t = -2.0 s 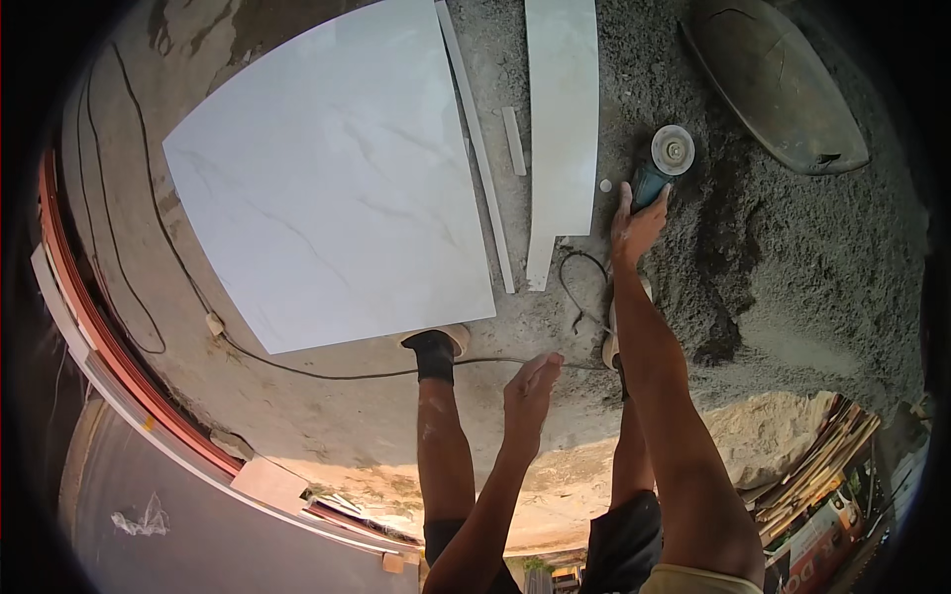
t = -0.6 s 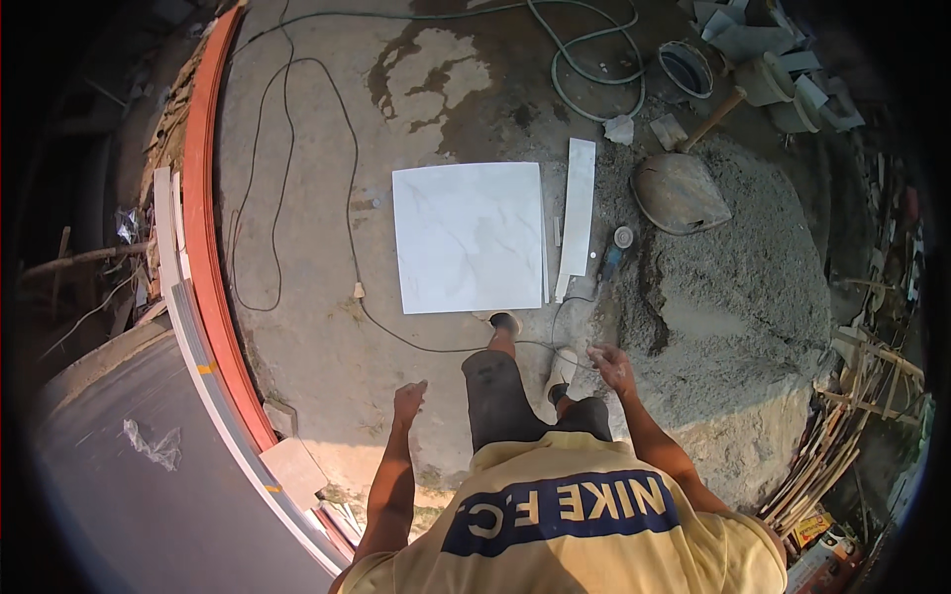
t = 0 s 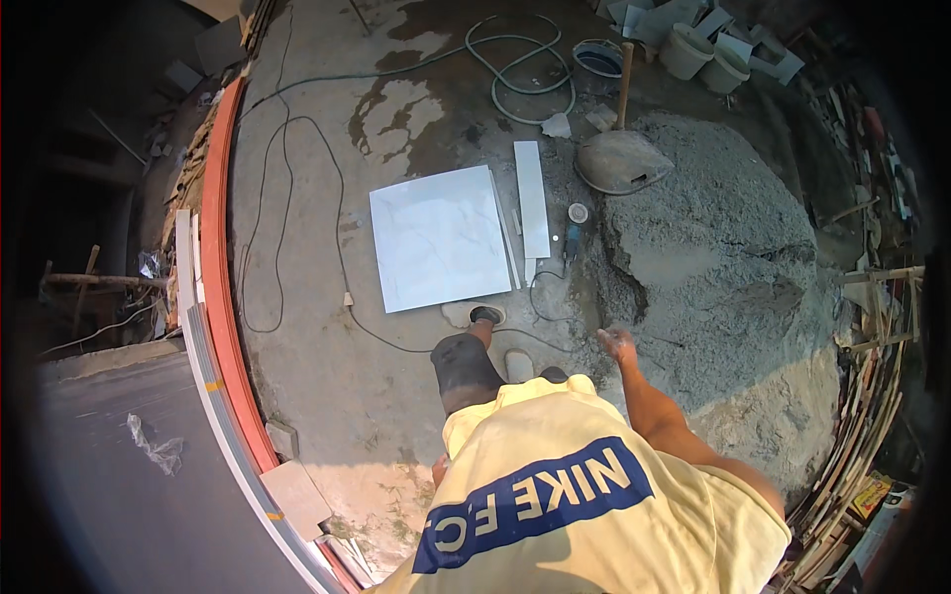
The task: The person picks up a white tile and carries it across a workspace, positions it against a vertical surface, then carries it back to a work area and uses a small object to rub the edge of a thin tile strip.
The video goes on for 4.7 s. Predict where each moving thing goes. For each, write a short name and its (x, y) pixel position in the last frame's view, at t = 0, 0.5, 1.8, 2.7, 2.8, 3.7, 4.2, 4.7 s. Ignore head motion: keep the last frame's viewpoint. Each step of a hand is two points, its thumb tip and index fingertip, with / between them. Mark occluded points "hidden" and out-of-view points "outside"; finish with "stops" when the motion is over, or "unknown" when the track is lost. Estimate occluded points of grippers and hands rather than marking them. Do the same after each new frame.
left hand: (455, 455)/(452, 465) (402, 451)/(412, 457) (311, 496)/(320, 501) (239, 253)/(246, 256) (239, 245)/(244, 248) outside (275, 21)/(302, 51) unknown
right hand: (600, 330)/(607, 330) (572, 343)/(576, 346) (542, 328)/(556, 337) (390, 213)/(401, 220) (373, 188)/(382, 196) (342, 179)/(352, 195) (302, 251)/(305, 262) (320, 265)/(325, 273)

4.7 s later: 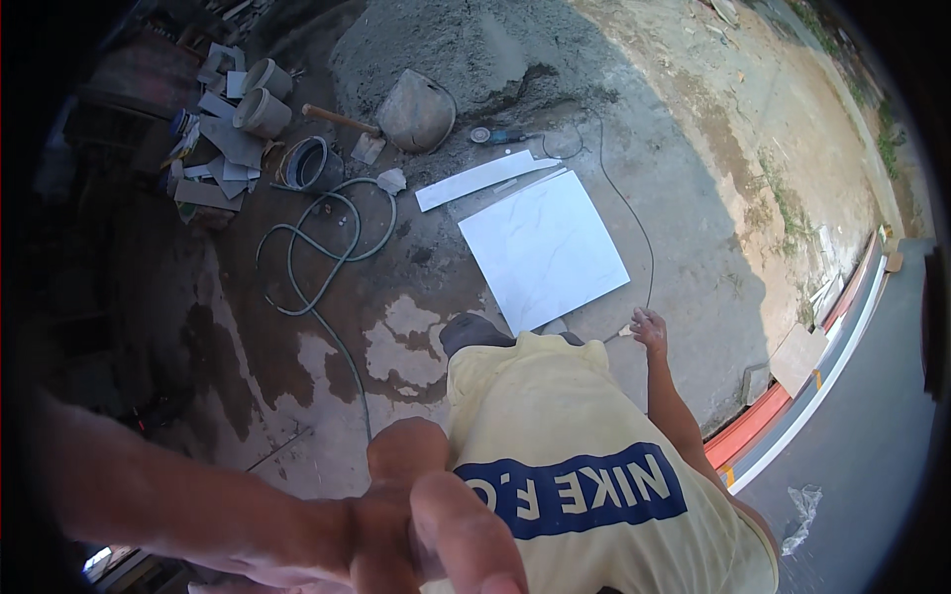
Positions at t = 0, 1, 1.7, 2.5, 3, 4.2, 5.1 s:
white marble-look tile (trimmed): (544, 249) (544, 249) (544, 249) (542, 257) (535, 249) (447, 247) (396, 388)
left hand: (200, 572)/(114, 471) outside (393, 201)/(395, 203) (473, 249)/(467, 261) (484, 248)/(481, 248) (398, 278)/(403, 279) (349, 447)/(350, 444)
right hand: (635, 307)/(636, 309) (632, 347)/(633, 348) (576, 340)/(574, 344) (540, 349)/(534, 359) (550, 338)/(534, 355) (563, 263)/(587, 281) (453, 314)/(479, 298)

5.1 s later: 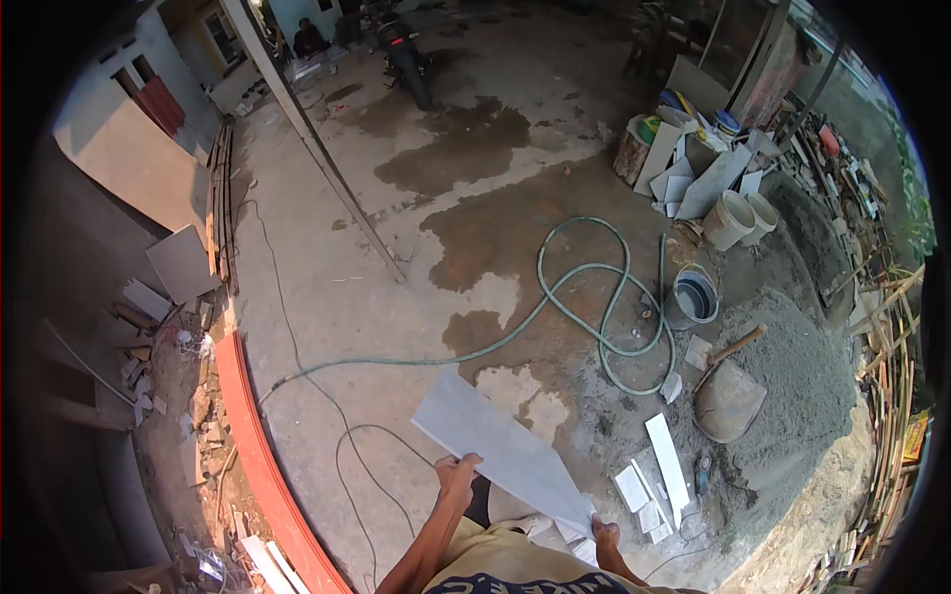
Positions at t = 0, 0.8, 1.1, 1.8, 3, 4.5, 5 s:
white marble-look tile (trimmed): (505, 448) (508, 330) (493, 322) (488, 327) (579, 194) (634, 193) (636, 179)
left hand: (475, 455)/(475, 451) (478, 324)/(480, 328) (472, 320)/(473, 326) (436, 290)/(437, 291) (570, 124)/(568, 129) (630, 140)/(627, 144) (629, 140)/(626, 144)
right hand: (592, 514)/(602, 530) (604, 382)/(624, 382) (593, 345)/(611, 337) (599, 345)/(615, 354) (621, 249)/(626, 266) (685, 222)/(686, 228) (693, 177)/(695, 186)

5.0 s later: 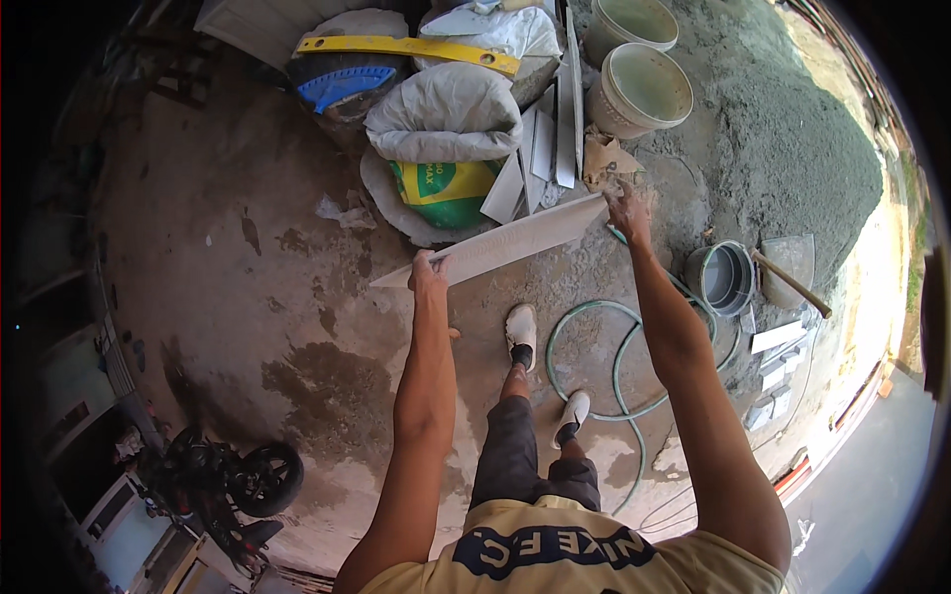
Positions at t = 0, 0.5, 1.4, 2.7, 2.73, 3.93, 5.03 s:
white marble-look tile (trimmed): (502, 245) (512, 233) (458, 255) stops
left hand: (432, 250)/(431, 249) (452, 240)/(437, 232) (532, 368)/(523, 365) outside outside outside outside
right hand: (606, 190)/(613, 185) (638, 359)/(647, 355) (603, 489)/(603, 481) (474, 541)/(469, 537) (478, 541)/(473, 536) (443, 593)/(441, 586) (462, 588)/(463, 583)

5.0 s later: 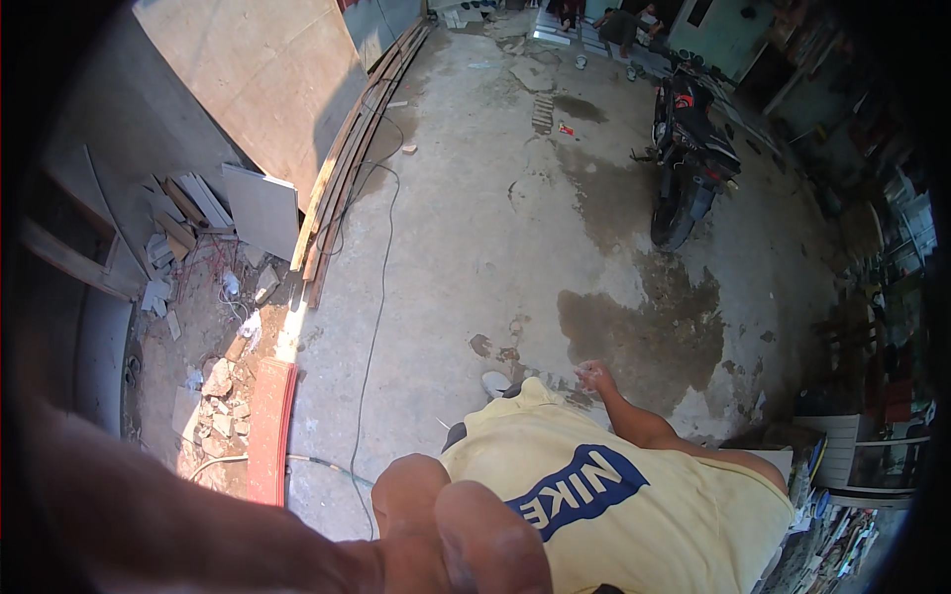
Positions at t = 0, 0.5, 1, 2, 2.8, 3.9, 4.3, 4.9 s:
left hand: outside/(129, 411) (144, 462)/(97, 299) (183, 265)/(180, 262) (192, 315)/(209, 308) (199, 254)/(203, 255) (248, 185)/(236, 183) (243, 181)/(232, 176) (228, 195)/(219, 190)
right hand: (572, 370)/(575, 373) (530, 338)/(534, 338) (461, 289)/(469, 288) (379, 303)/(387, 306) (301, 224)/(309, 229) (305, 201)/(313, 202) (301, 200)/(308, 200) (288, 213)/(290, 217)

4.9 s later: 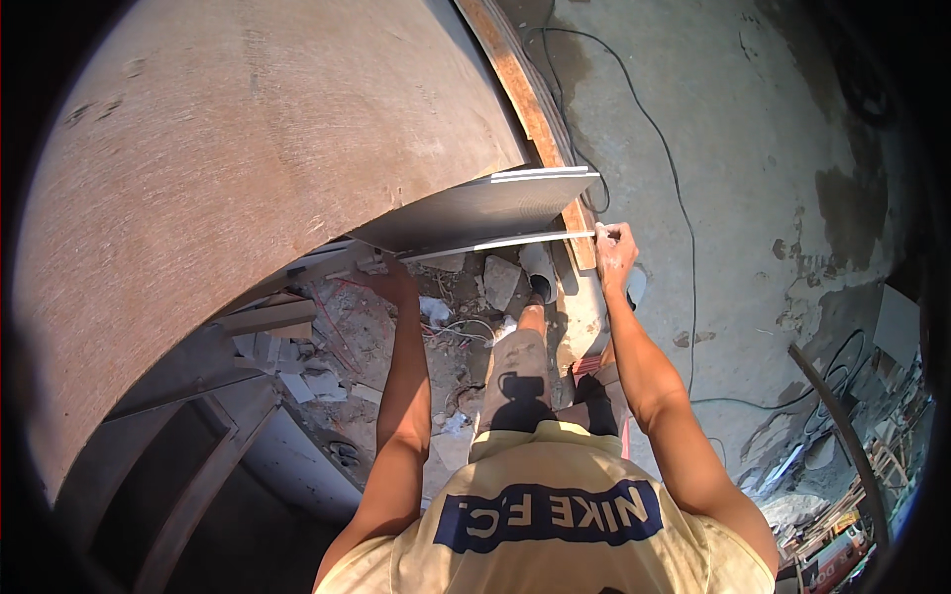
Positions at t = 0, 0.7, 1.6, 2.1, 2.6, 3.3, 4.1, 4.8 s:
white marble-look tile (full): (487, 245) (486, 291) (483, 306) (475, 314) (486, 311) (489, 312) (497, 334) (648, 395)
left hand: (387, 253)/(351, 259) (425, 334)/(419, 327) (431, 343)/(434, 339) (428, 360)/(426, 354) (409, 352)/(421, 348) (393, 329)/(369, 339) (393, 351)/(364, 360) (557, 382)/(515, 384)
right hand: (600, 225)/(607, 231) (606, 314)/(617, 308) (609, 301)/(607, 313) (604, 307)/(599, 322) (611, 314)/(603, 329) (585, 336)/(585, 339) (606, 364)/(604, 365) (709, 477)/(701, 471)

